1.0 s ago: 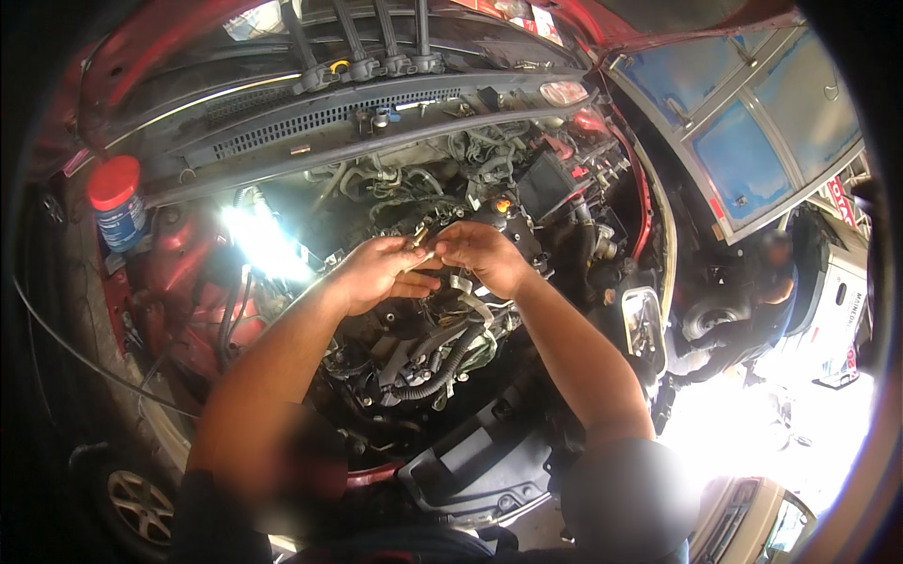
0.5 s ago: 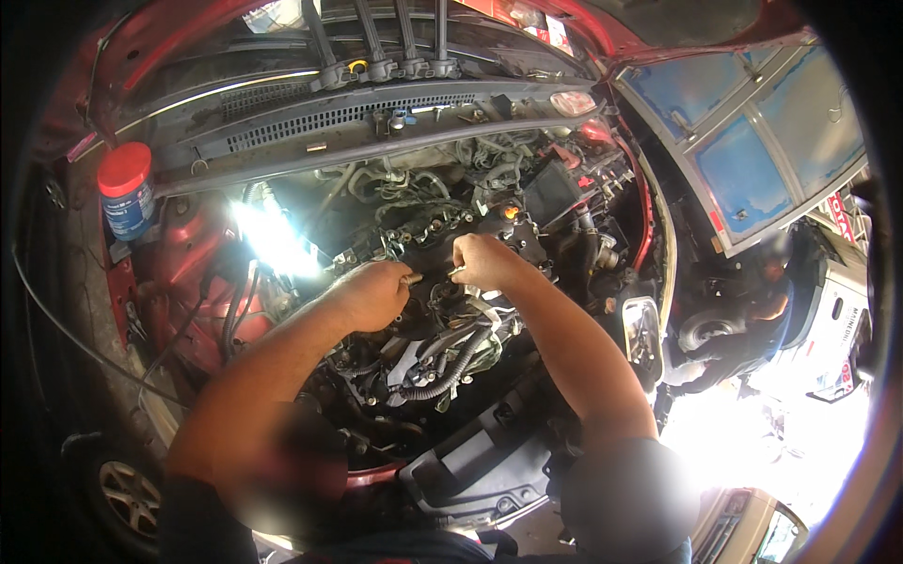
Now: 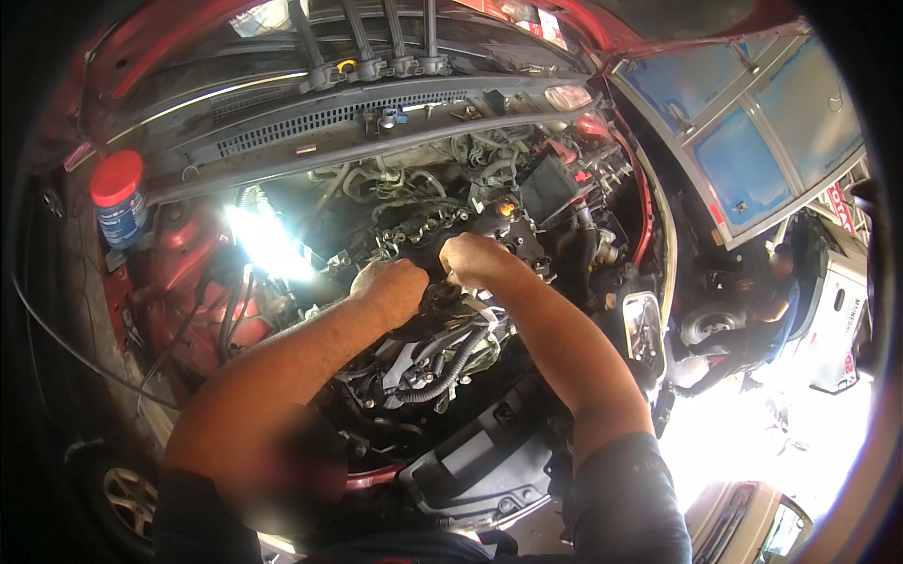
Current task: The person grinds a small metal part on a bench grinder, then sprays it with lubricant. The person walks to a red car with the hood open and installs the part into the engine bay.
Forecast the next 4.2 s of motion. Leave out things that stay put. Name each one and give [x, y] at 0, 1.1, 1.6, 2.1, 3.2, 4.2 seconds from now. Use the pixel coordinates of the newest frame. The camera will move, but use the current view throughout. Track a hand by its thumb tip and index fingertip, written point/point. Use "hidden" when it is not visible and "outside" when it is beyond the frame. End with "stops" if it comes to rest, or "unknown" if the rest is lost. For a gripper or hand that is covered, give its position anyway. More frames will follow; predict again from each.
left hand: [409, 301]/[407, 297] [415, 310]/[410, 310] [408, 312]/[408, 305] [426, 288]/[426, 282] outside outside
right hand: [458, 283]/[456, 273] [466, 290]/[463, 286] [457, 292]/[456, 288] [486, 302]/[472, 278] [290, 561]/[300, 554] outside/[296, 555]

